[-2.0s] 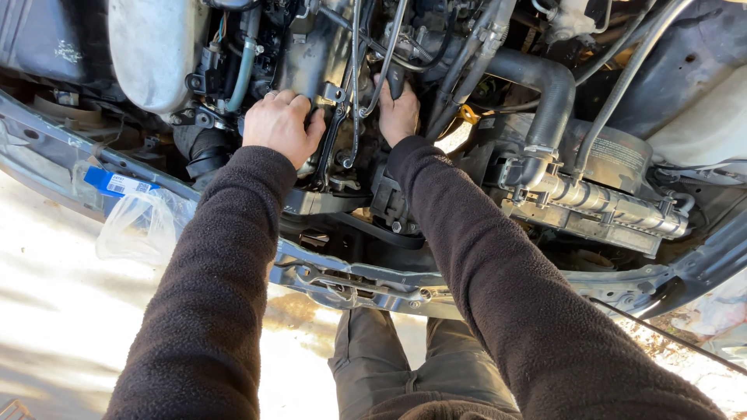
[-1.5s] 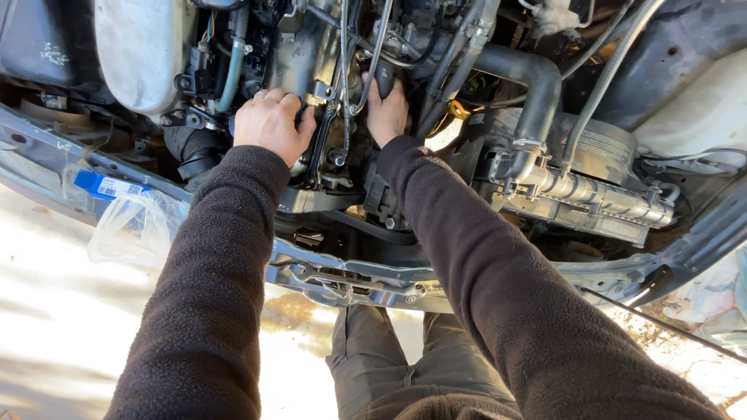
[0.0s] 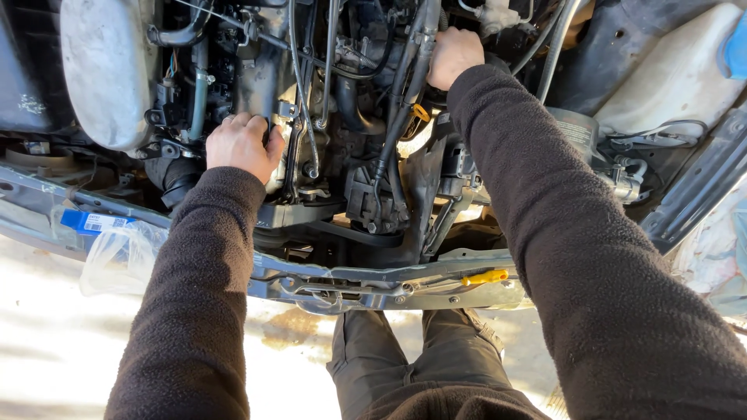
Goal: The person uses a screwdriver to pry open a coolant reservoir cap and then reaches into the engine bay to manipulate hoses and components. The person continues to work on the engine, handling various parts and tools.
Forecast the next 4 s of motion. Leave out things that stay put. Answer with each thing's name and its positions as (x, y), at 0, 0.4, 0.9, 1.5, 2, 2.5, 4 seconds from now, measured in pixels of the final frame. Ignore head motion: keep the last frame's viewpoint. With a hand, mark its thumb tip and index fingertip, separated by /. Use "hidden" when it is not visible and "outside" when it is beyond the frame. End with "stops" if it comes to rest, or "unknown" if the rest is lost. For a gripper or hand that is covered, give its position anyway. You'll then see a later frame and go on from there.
left hand: (277, 130)/(260, 137) (276, 131)/(261, 137) (277, 131)/(261, 137) (278, 129)/(262, 137) (277, 129)/(261, 135) (276, 129)/(260, 137) (289, 113)/(277, 116)
right hand: (428, 72)/(442, 61) (428, 73)/(441, 59) (428, 74)/(444, 57) (427, 72)/(445, 59) (429, 73)/(444, 57) (425, 71)/(444, 54) (431, 52)/(441, 26)

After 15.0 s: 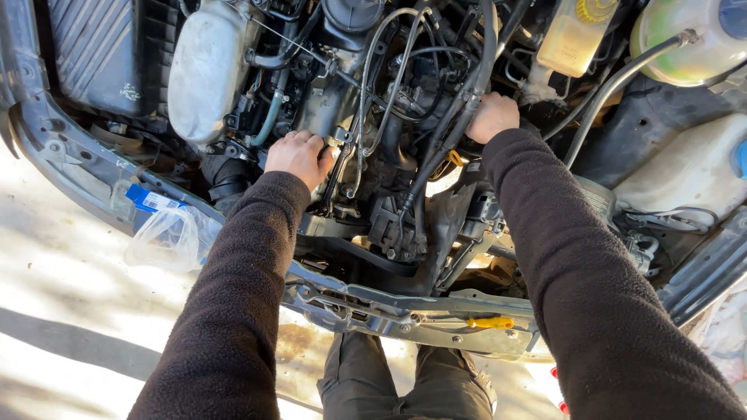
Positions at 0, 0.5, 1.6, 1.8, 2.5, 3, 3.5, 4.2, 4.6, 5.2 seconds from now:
right hand: (465, 121)/(479, 114) (469, 128)/(482, 113) (379, 152)/(387, 142) stops

